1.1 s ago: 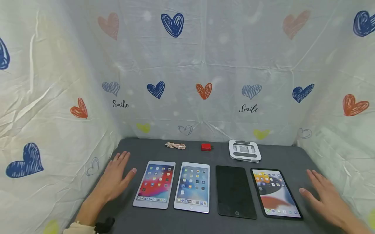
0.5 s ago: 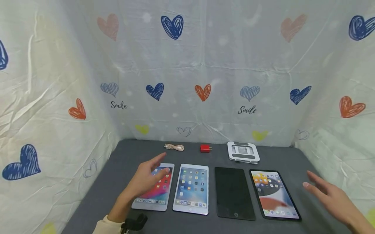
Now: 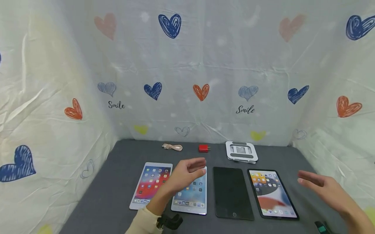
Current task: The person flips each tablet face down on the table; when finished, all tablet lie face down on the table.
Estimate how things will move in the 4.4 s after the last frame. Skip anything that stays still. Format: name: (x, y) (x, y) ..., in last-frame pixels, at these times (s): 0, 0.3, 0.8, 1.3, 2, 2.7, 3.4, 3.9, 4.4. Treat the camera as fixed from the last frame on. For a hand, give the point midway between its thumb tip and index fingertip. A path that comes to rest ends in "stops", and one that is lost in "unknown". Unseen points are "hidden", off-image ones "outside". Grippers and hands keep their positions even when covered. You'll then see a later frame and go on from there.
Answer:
gray tablet with thin black bezel: (272, 193) (272, 193) (272, 193) (272, 193) (275, 193) (283, 192) (281, 188) (276, 187) (271, 186)
left hand: (204, 166) (224, 170) (245, 180) (254, 186) (258, 190) (260, 188) (270, 171) (272, 166) (266, 163)
right hand: (298, 175) (298, 176) (293, 181) (288, 184) (288, 183) (296, 179) (289, 171) (282, 167) (273, 164)

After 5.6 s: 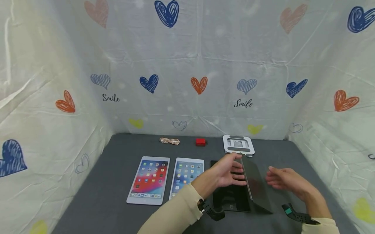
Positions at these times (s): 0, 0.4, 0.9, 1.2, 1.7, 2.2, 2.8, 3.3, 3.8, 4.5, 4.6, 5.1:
gray tablet with thin black bezel: (255, 183) (258, 184) (262, 185) (265, 185) stops
left hand: (243, 162) (243, 164) (245, 165) (247, 166) (251, 170) (251, 170) (244, 167) (226, 164) (209, 168) (210, 175) stops
right hand: (267, 172) (271, 175) (274, 176) (278, 175) (281, 175) (280, 175) (278, 172) (269, 172) (254, 175) (244, 179) stops

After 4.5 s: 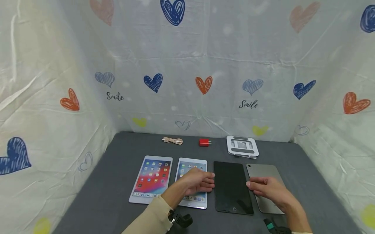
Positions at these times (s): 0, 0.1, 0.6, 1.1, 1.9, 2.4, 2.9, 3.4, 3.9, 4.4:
gray tablet with dark screen and home button: (233, 187) (233, 187) (233, 187) (239, 184) (243, 182) (239, 181) (231, 180) (223, 181) (219, 183) (221, 185)
left hand: (213, 177) (214, 176) (214, 176) (219, 178) (233, 162) (235, 157) (225, 156) (211, 158) (202, 160) (203, 166)
right hand: (248, 181) (247, 181) (248, 179) (256, 171) (253, 163) (245, 162) (233, 161) (228, 164) (232, 174) (236, 179)

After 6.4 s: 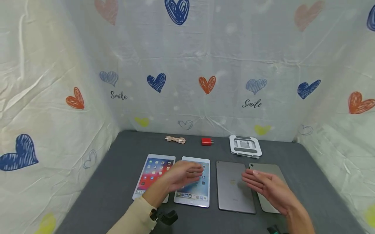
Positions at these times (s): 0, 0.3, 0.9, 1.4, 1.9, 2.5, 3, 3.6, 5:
white and gold tablet with blue wallpaper: (193, 181) (193, 181) (193, 181) (193, 181) (193, 181) (194, 181) (205, 180) (212, 180) (197, 176)
left hand: (199, 166) (182, 165) (172, 170) (174, 171) (177, 174) (177, 173) (189, 178) (202, 162) (192, 155)
right hand: (249, 172) (234, 172) (214, 176) (212, 177) (212, 177) (214, 174) (223, 169) (229, 165) (200, 158)

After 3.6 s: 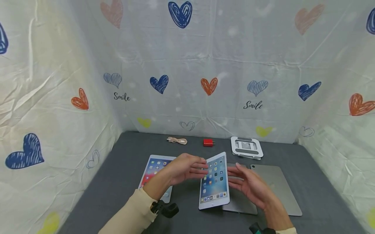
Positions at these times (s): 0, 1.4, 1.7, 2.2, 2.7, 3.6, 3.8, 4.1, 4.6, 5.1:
white and gold tablet with blue wallpaper: (214, 180) (199, 176) (195, 177) (190, 177) (189, 179) (196, 182) stops
left hand: (204, 162) (194, 155) (188, 154) (180, 156) (176, 162) (182, 169) (183, 170) (182, 170) (169, 165) (150, 159)
right hand: (230, 166) (202, 159) (198, 159) (201, 166) (205, 173) (213, 175) (214, 175) (214, 174) (213, 169) (201, 162)

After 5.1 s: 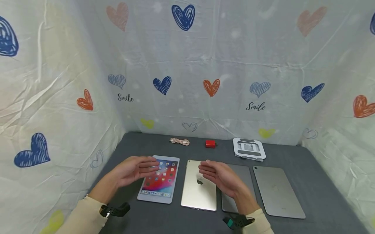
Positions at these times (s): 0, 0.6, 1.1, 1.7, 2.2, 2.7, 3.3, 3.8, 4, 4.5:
white and gold tablet with red wallpaper: (159, 179) (159, 179) (159, 179) (160, 179) (162, 177) (174, 178) (177, 175) (171, 173) (168, 172) (162, 171)
left hand: (152, 159) (140, 158) (142, 165) (142, 167) (146, 167) (158, 167) (175, 154) (171, 151) (167, 149) (158, 150)
right hand: (203, 162) (188, 163) (182, 166) (178, 168) (182, 164) (189, 164) (187, 159) (175, 156) (173, 155) (173, 160)

